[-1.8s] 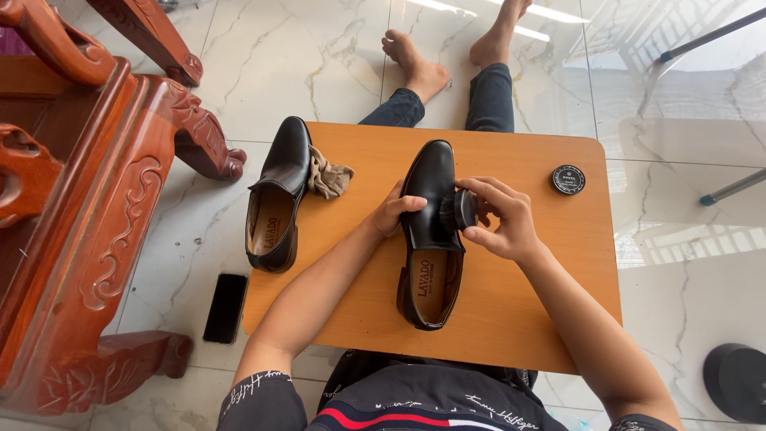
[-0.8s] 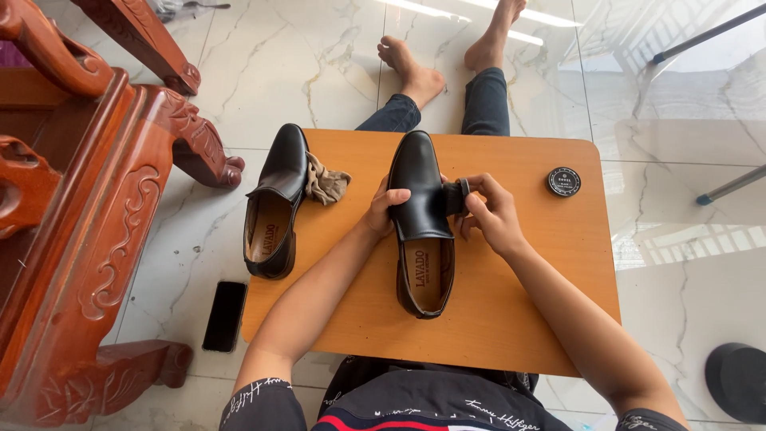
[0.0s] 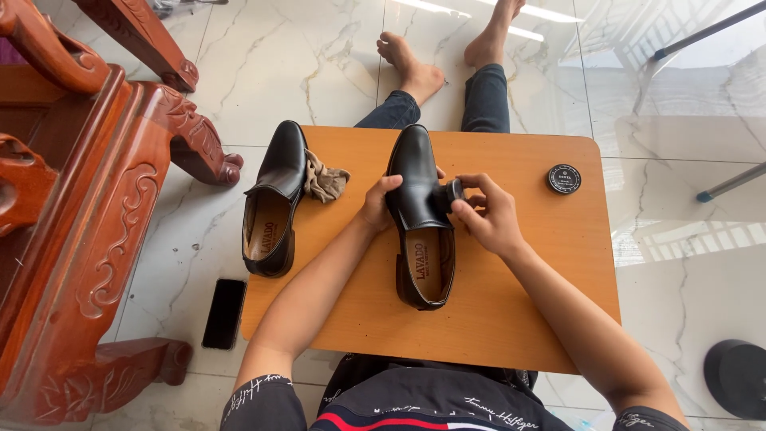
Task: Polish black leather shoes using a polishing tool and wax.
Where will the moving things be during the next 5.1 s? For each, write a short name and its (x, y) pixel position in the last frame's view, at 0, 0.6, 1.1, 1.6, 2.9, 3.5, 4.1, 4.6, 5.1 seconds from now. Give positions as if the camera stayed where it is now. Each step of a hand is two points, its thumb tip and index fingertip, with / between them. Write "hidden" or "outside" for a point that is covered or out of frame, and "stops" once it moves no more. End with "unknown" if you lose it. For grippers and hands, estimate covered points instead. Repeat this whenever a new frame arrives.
black leather loafer: (420, 217) (418, 229) (420, 238) (415, 242) (431, 245) (435, 249) (433, 250) (435, 249) (424, 232)
black oval polishing brush: (450, 195) (446, 209) (448, 196) (449, 183) (486, 180) (491, 182) (479, 207) (458, 244) (453, 214)
left hand: (404, 174)/(430, 163) (400, 169)/(426, 144) (419, 179)/(438, 141) (414, 181)/(436, 145) (465, 176)/(479, 157) (470, 177)/(478, 155) (471, 169)/(481, 152) (476, 171)/(484, 154) (455, 181)/(449, 139)
right hand: (455, 201)/(459, 179) (462, 210)/(445, 188) (455, 209)/(456, 176) (454, 194)/(473, 162) (483, 184)/(507, 145) (504, 172)/(507, 147) (489, 197)/(493, 163) (460, 241)/(455, 201) (465, 204)/(464, 173)

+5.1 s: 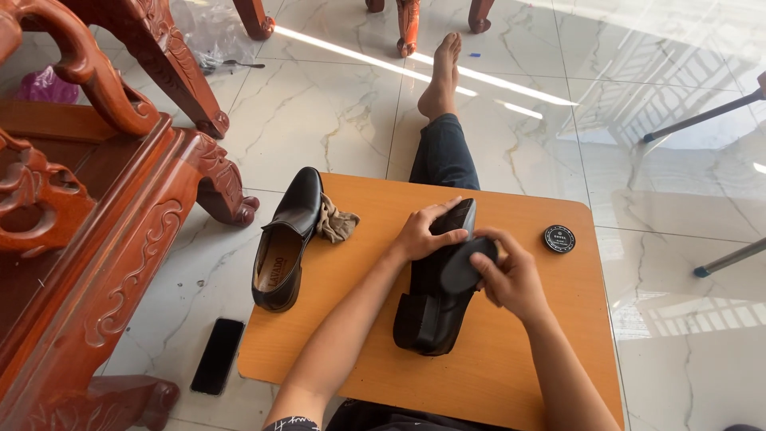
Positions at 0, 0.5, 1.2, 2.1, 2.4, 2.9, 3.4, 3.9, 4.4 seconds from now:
black oval polishing brush: (466, 266) (462, 282) (463, 291) (468, 294) (465, 289) (464, 294) (464, 274) (475, 259) (471, 260)
left hand: (468, 236)/(464, 198) (460, 220)/(449, 191) (463, 221)/(449, 195) (463, 224)/(455, 198) (463, 225)/(454, 198) (463, 225)/(454, 198) (465, 226)/(455, 200) (464, 230)/(457, 204) (459, 223)/(458, 204)
right hand: (477, 258)/(477, 230) (469, 270)/(462, 244) (467, 275)/(457, 250) (468, 279)/(458, 256) (467, 274)/(457, 249) (465, 276)/(453, 254) (473, 259)/(466, 236) (489, 246)/(483, 225) (484, 248)/(482, 226)

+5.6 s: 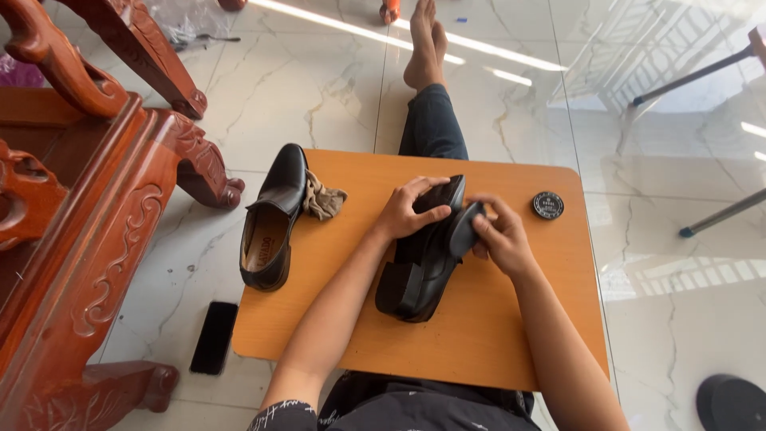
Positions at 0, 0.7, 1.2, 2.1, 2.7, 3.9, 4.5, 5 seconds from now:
black oval polishing brush: (466, 230) (466, 222) (477, 222) (472, 219) (473, 218) (466, 220) (468, 217) (470, 213)
left hand: (451, 212)/(450, 180) (448, 215)/(449, 185) (450, 218)/(452, 188) (479, 419)/(492, 415) (436, 393)/(446, 409) (508, 390)/(475, 360) unknown
right hand: (476, 216)/(472, 197) (480, 205)/(475, 197) (494, 205)/(480, 202) (491, 202)/(489, 214) (491, 203)/(489, 214) (484, 201)/(480, 214) (486, 199)/(482, 211) (488, 194)/(486, 205)

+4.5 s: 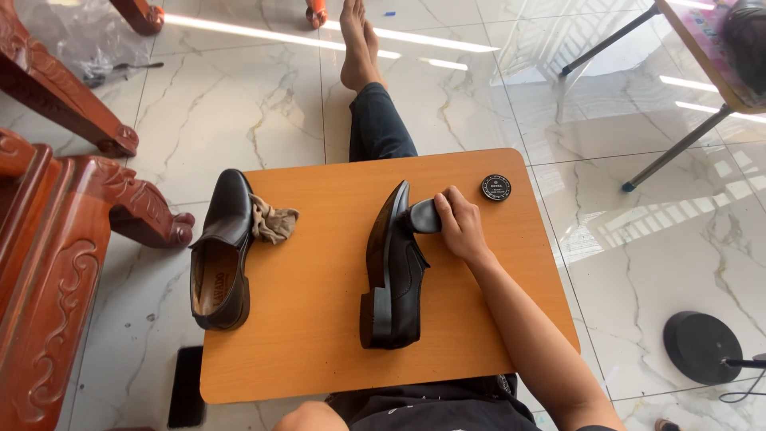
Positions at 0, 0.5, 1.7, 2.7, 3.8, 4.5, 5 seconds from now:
black leather loafer: (393, 268) (393, 268) (385, 274) (390, 272) (401, 263) (393, 252) (396, 252)
crumpled beige cloth: (273, 221) (273, 221) (273, 221) (317, 221) (376, 243) (365, 211) (366, 218)
right hand: (438, 196)/(437, 208) (438, 192)/(439, 202) (429, 199)/(429, 199) (445, 191)/(439, 213) (434, 198)/(430, 225) (433, 198)/(423, 227) (442, 199)/(431, 222)

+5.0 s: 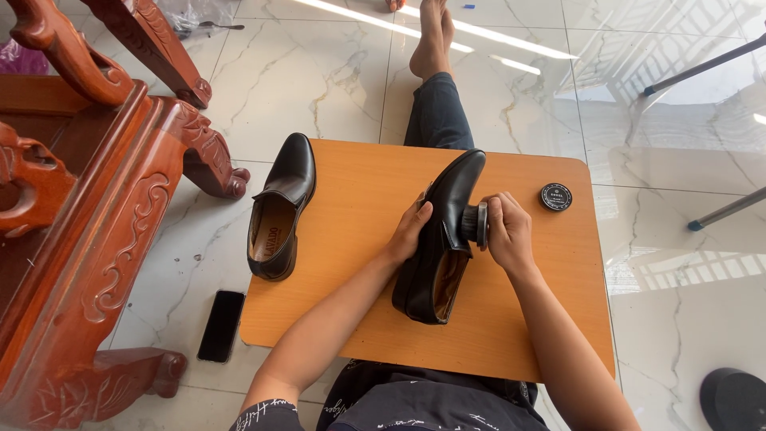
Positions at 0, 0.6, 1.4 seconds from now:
right hand: (497, 195)/(482, 216) (489, 208)/(479, 230) (467, 225)/(483, 227)

